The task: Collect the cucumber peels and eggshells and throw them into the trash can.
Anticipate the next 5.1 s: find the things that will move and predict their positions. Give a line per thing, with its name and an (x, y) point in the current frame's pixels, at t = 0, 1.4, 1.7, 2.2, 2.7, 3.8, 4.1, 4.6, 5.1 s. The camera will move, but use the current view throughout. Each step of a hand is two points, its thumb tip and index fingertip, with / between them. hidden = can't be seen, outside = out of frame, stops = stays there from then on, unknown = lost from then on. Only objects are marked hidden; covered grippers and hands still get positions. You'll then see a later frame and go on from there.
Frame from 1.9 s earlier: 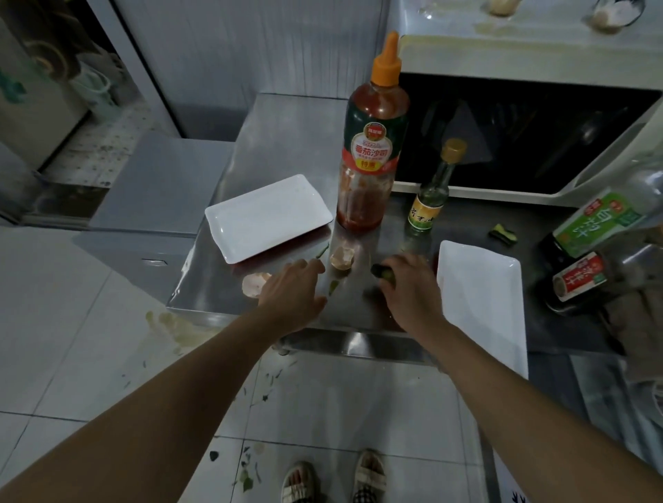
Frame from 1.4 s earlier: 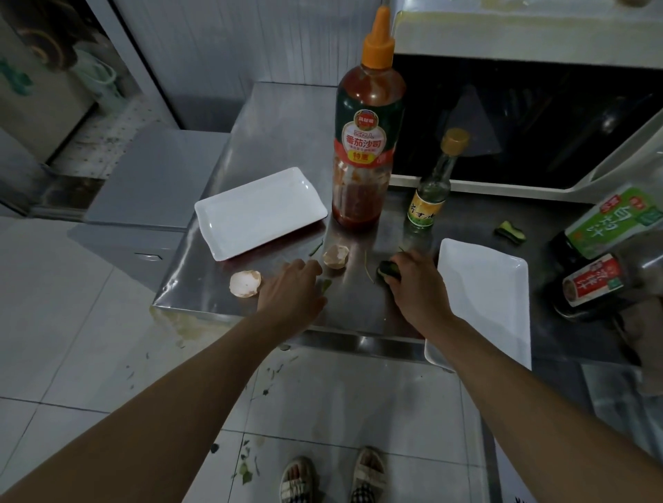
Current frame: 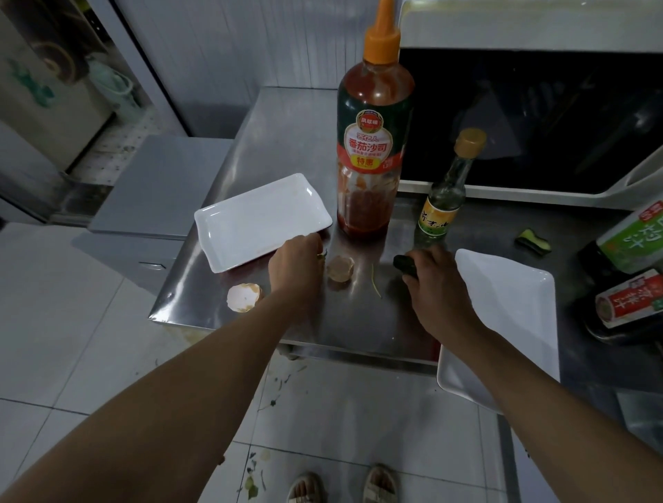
dark green cucumber end: (405, 264) (468, 276) (469, 276) (477, 275) (480, 275) (510, 270) (524, 272) (566, 265) (576, 281)
thin cucumber peel scraps: (321, 254) (380, 268) (384, 279) (389, 284) (392, 283) (432, 266) (437, 263) (496, 247) (536, 238)
curved cucumber peel strip: (425, 267) (425, 267) (425, 267) (425, 267) (425, 267) (436, 266) (442, 264) (501, 246) hidden
left hand: (316, 254)/(316, 253) (365, 272)/(371, 277) (370, 279)/(370, 275) (370, 279)/(370, 270) (377, 277)/(377, 274) (416, 266)/(424, 256) (428, 262)/(430, 255) (476, 248)/(484, 246) (516, 231)/(524, 240)
right hand: (403, 273)/(408, 252) (468, 282)/(469, 267) (469, 283)/(469, 270) (474, 283)/(477, 268) (477, 284)/(480, 268) (507, 277)/(511, 261) (523, 278)/(524, 262) (565, 271)/(569, 247) (576, 290)/(582, 276)

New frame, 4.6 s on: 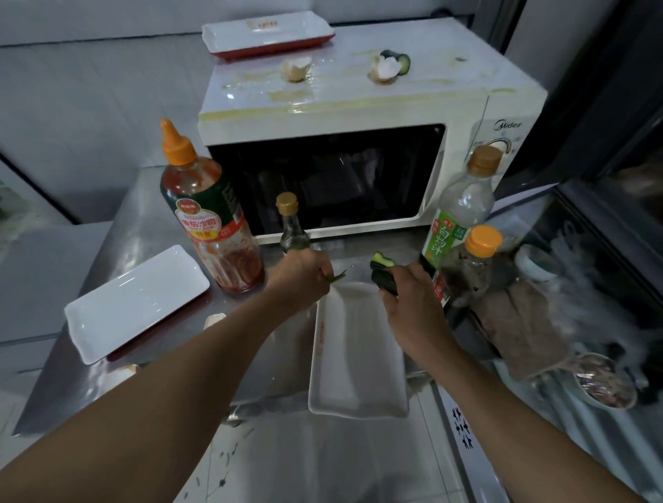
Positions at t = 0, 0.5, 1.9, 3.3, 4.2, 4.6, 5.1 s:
dark green cucumber end: (383, 280) (395, 291) (396, 294) (396, 268) (407, 144) (422, 83) (430, 21)
cut cucumber wedge with pale flesh: (382, 261) (382, 261) (386, 262) (376, 238) (316, 131) (323, 70) (333, 36)
thin cucumber peel scraps: (338, 277) (368, 262) (383, 256) (375, 233) (318, 126) (326, 64) (336, 32)
left hand: (323, 281)/(330, 278) (354, 260)/(360, 265) (384, 264)/(391, 255) (373, 245)/(384, 230) (320, 140)/(328, 119) (327, 77)/(336, 56) (337, 44)/(345, 27)
right hand: (382, 285)/(385, 265) (394, 298)/(400, 285) (390, 298)/(397, 288) (394, 275)/(400, 258) (408, 155)/(406, 136) (416, 90)/(421, 68) (428, 25)/(430, 12)

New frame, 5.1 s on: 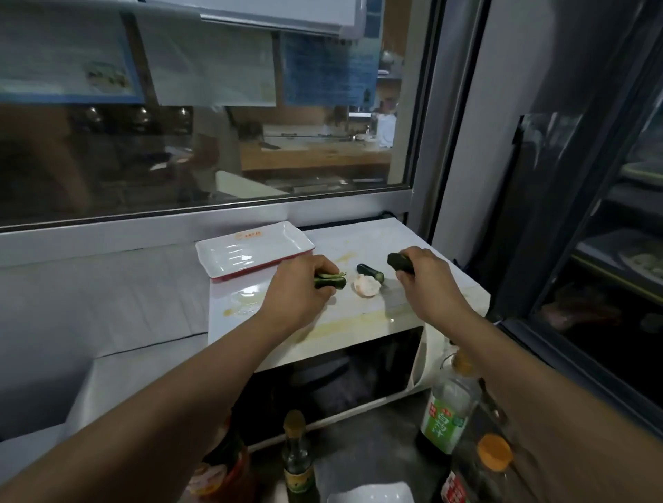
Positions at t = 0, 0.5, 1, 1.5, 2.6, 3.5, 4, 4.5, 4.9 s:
dark green cucumber end: (400, 262) (373, 255) (369, 257) (372, 251) (386, 256) (402, 239) (436, 259) (553, 447) hidden
cut cucumber wedge with pale flesh: (330, 281) (328, 271) (331, 270) (329, 267) (346, 266) (355, 256) (373, 271) (416, 394) outside
short dark cucumber piece: (371, 273) (371, 273) (367, 272) (370, 269) (384, 265) (396, 247) (425, 269) (528, 451) hidden
thin cucumber peel scraps: (331, 276) (330, 265) (331, 266) (329, 263) (346, 261) (356, 252) (374, 266) (422, 388) outside
left hand: (333, 285)/(337, 271) (333, 274)/(335, 261) (335, 272)/(336, 258) (332, 270)/(334, 257) (347, 267)/(351, 255) (357, 260)/(361, 246) (375, 278)/(381, 261) (423, 410)/(438, 388) outside
right hand: (400, 267)/(398, 255) (373, 261)/(367, 256) (362, 268)/(360, 260) (367, 265)/(362, 255) (384, 268)/(380, 256) (396, 252)/(394, 238) (422, 276)/(422, 258) (521, 470)/(534, 444) unknown

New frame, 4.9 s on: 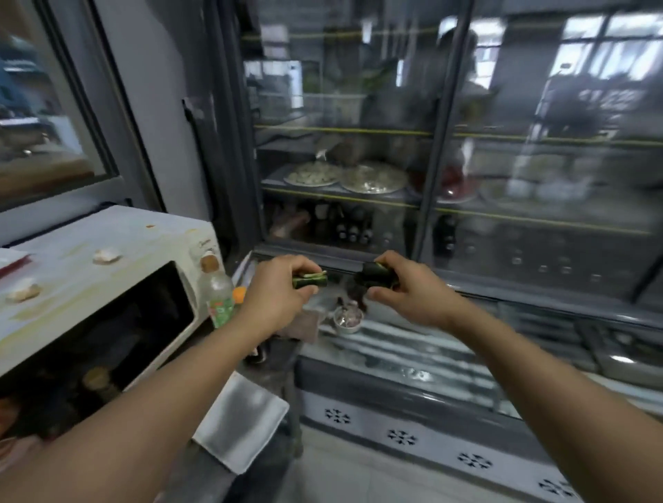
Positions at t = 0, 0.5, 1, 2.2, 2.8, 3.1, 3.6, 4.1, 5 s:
dark green cucumber end: (377, 273) outside hidden hidden hidden hidden outside outside outside
cut cucumber wedge with pale flesh: (310, 279) outside outside hidden outside outside outside outside outside
short dark cucumber piece: (368, 281) outside hidden hidden hidden hidden outside outside outside
thin cucumber peel scraps: (313, 275) outside outside hidden outside outside outside outside outside
left hand: (316, 288)/(321, 273) outside outside unknown
right hand: (366, 287)/(369, 272) outside unknown

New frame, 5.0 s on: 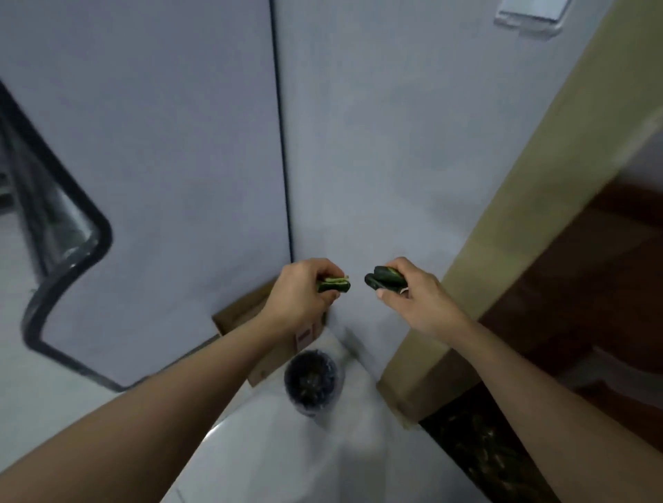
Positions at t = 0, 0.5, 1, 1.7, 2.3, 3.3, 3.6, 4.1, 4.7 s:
dark green cucumber end: (390, 277) (345, 285) (333, 308) (316, 367) hidden hidden hidden hidden hidden
cut cucumber wedge with pale flesh: (334, 284) (304, 295) (301, 326) (303, 374) hidden hidden hidden hidden hidden
short dark cucumber piece: (376, 283) (337, 291) (328, 313) (314, 371) hidden hidden hidden hidden hidden
thin cucumber peel scraps: (336, 280) (306, 292) (301, 324) (303, 372) hidden hidden hidden hidden hidden
left hand: (335, 293)/(343, 281) (307, 302)/(310, 289) (306, 328)/(304, 318) (304, 377)/(303, 370) (300, 385)/(298, 375) (265, 363)/(259, 345) (225, 375)/(209, 348) (50, 494)/(1, 458) outside
right hand: (376, 286)/(380, 274) (339, 295)/(339, 288) (329, 316)/(329, 308) (313, 373)/(313, 365) (313, 387)/(308, 370) (297, 351)/(281, 329) (268, 346)/(249, 317) (161, 399)/(120, 353) outside

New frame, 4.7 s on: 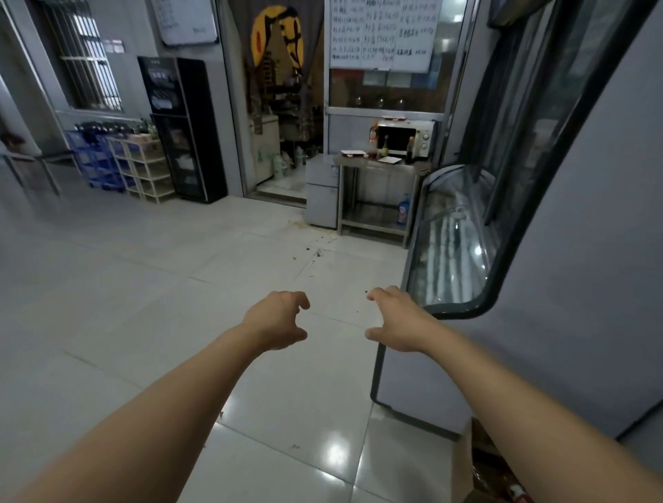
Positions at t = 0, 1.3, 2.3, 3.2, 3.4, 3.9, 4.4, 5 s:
left hand: (304, 330)/(308, 302) (303, 173)/(307, 163) (337, 140)/(340, 134) (346, 134)/(348, 131) (349, 137)/(350, 134) (350, 146)/(350, 145) (353, 155)/(352, 153) (352, 157)/(352, 156)
right hand: (363, 329)/(366, 290) (321, 173)/(328, 161) (352, 137)/(357, 130) (361, 133)/(365, 128) (363, 133)/(366, 130) (363, 142)/(366, 140) (365, 152)/(368, 149) (366, 158)/(366, 156)

